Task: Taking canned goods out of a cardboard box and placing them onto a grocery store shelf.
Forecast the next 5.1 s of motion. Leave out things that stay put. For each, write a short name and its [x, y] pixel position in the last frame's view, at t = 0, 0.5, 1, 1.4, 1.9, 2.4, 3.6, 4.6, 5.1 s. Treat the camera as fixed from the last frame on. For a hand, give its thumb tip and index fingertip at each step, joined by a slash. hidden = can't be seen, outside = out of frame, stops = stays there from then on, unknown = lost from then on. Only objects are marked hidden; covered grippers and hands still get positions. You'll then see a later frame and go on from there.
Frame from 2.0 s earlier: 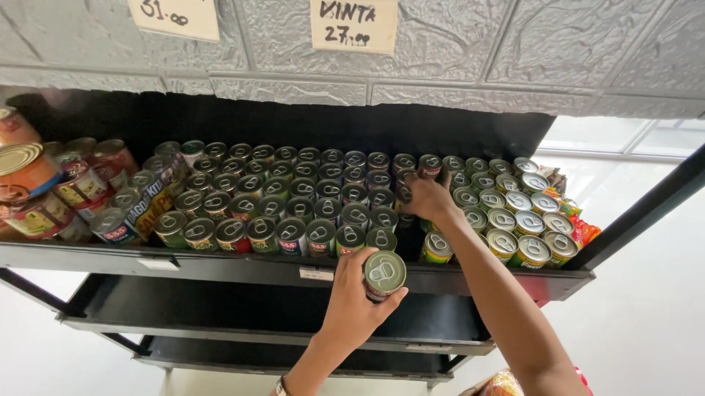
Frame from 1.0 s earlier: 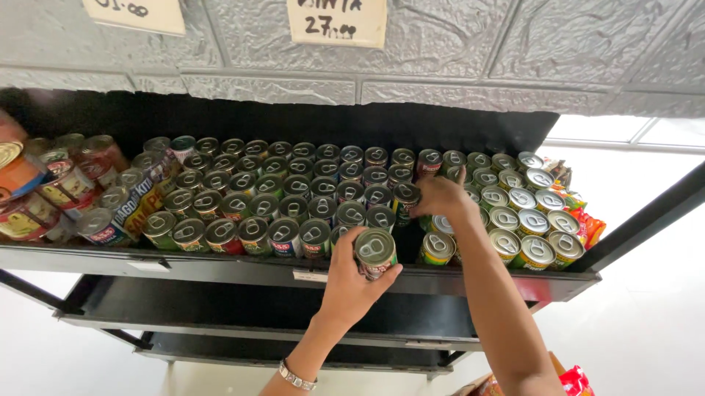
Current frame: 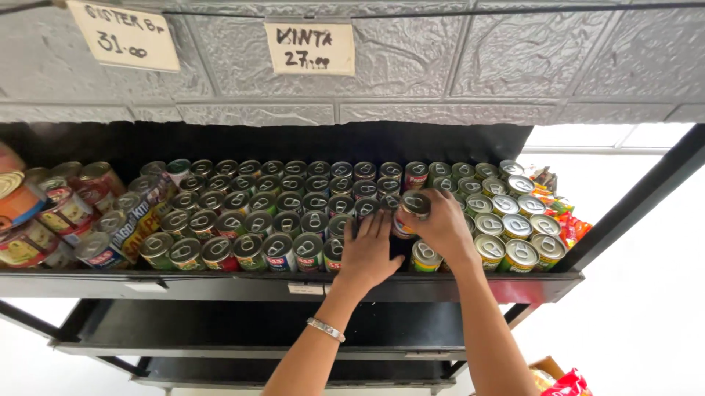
dark red can with gold lid: [411, 213] [397, 226] hidden hidden hidden hidden hidden hidden [394, 231]
left hand: [401, 260]/[385, 210] [399, 258]/[387, 215] [433, 276]/[431, 255] outside unknown
right hand: [400, 215]/[412, 200] [399, 236]/[399, 204] outside outside unknown

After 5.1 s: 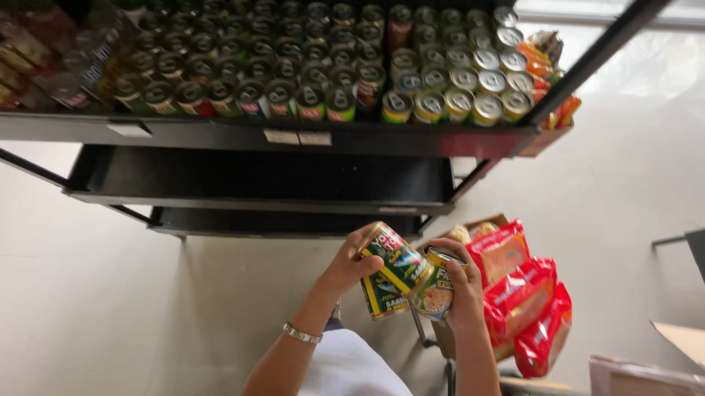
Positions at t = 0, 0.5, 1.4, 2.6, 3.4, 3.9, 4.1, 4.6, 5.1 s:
green Young's Town sardine can: [392, 257] [354, 92] [372, 77] [366, 100] hidden hidden hidden [370, 93] [370, 93]
green Young's Town sardine can: [382, 293] [346, 129] [366, 117] [370, 143] [368, 87] [376, 74] [386, 76] [401, 72] [215, 154]
green and yellow Fresca tuna can: [437, 284] [405, 198] [431, 154] [417, 92] [401, 21] [399, 39] stops
left hand: [380, 265]/[393, 236] [373, 94]/[350, 75] [384, 84]/[354, 53] [382, 104]/[366, 111] [352, 53]/[359, 68] [366, 44]/[359, 50] [390, 50]/[387, 52] [371, 95]/[368, 84] [235, 178]/[195, 142]
right hand: [451, 260]/[437, 242] [413, 171]/[405, 161] [432, 122]/[427, 109] [416, 73]/[421, 49] [392, 20]/outside [383, 84]/[382, 31] [374, 109]/[384, 67] [374, 88]/[396, 65] [223, 160]/[229, 123]

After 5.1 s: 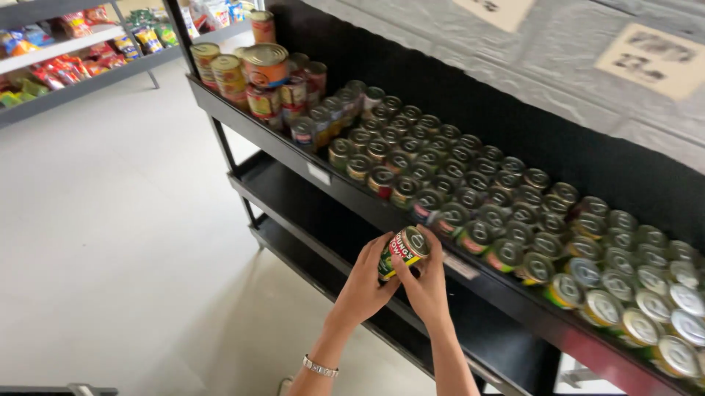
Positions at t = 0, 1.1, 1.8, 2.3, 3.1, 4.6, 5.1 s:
green Young's Town sardine can: [403, 253] [331, 67] [341, 73] [351, 78] [346, 81] hidden hidden
left hand: [399, 276]/[390, 232] [313, 120]/[317, 94] [305, 121]/[310, 107] [297, 121]/[305, 108] [290, 119]/[304, 111] outside unknown
right hand: [398, 256]/[418, 228] [337, 89]/[362, 71] [349, 91]/[374, 73] [358, 93]/[386, 74] [357, 106]/[367, 78] outside unknown

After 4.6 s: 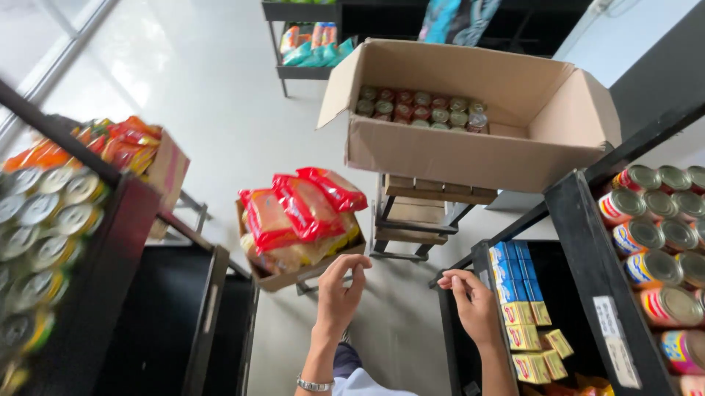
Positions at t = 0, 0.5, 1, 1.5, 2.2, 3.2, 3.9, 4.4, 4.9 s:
green sardine can with yellow stripe: hidden [459, 134] [459, 134] [461, 136] [514, 48] outside outside hidden outside
yellow and black label can: hidden [453, 52] [460, 83] [464, 102] [469, 86] outside outside hidden hidden
left hand: [361, 266]/[366, 261] [410, 93]/[412, 85] [439, 113]/[441, 115] [452, 105]/[458, 99] [462, 95]/[470, 75] outside outside unknown
right hand: [452, 280]/[446, 277] [473, 129]/[471, 131] [466, 125]/[462, 119] [461, 140]/[462, 130] [533, 47]/[534, 38] outside outside unknown

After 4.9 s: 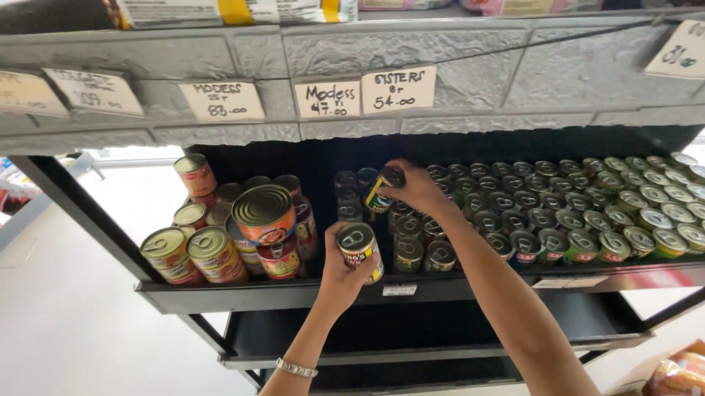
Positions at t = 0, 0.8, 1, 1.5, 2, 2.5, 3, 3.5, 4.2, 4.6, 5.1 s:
green sardine can with yellow stripe: [384, 189] [373, 205] hidden hidden hidden hidden hidden hidden hidden hidden hidden
yellow and black label can: [360, 252] [359, 224] [371, 217] [379, 221] [385, 232] stops
left hand: [378, 256]/[354, 227] [375, 224]/[348, 202] [385, 218]/[359, 194] [376, 232]/[356, 205] [381, 244]/[376, 226] [663, 381]/[669, 380] outside outside unknown
right hand: [380, 192]/[389, 165] [375, 220]/[367, 194] [386, 224]/[369, 175] [378, 237]/[372, 198] [395, 233]/[399, 197] outside outside outside outside outside unknown

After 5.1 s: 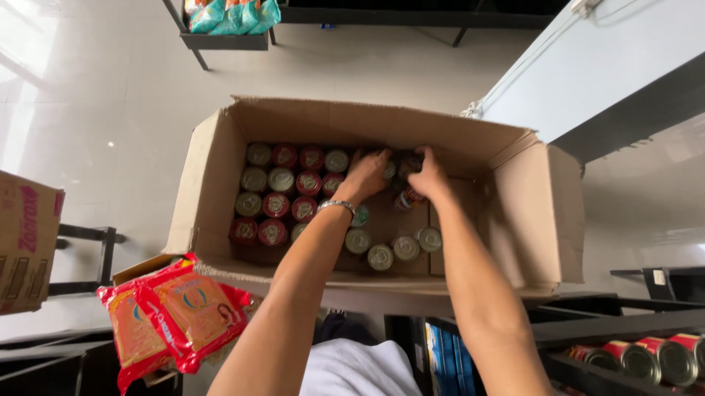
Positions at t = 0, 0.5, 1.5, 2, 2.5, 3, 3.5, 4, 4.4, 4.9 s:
green and yellow Fresca tuna can: [411, 167] [350, 224] outside outside outside outside outside hidden hidden hidden
red Young's Town sardine can: [409, 196] [377, 258] outside outside outside outside hidden hidden hidden hidden
green Young's Town can with white panel: [386, 169] [258, 241] outside outside outside outside outside outside outside outside
left hand: [384, 180]/[390, 154] [237, 225]/[263, 174] outside outside outside outside unknown
right hand: [412, 174]/[422, 147] [370, 235]/[350, 177] outside outside outside unknown

